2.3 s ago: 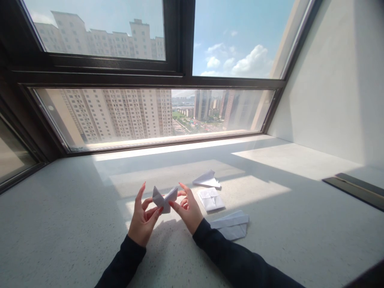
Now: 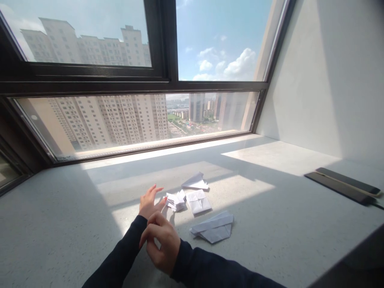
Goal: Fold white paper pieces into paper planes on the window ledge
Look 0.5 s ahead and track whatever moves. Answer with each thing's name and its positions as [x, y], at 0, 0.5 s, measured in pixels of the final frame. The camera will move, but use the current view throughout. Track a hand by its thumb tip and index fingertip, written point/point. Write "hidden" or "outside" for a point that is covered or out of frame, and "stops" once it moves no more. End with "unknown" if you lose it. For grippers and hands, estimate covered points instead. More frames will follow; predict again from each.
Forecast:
left hand: [164, 199]/[163, 192] [164, 231]/[164, 237]
right hand: [152, 244]/[140, 248] [139, 241]/[137, 228]

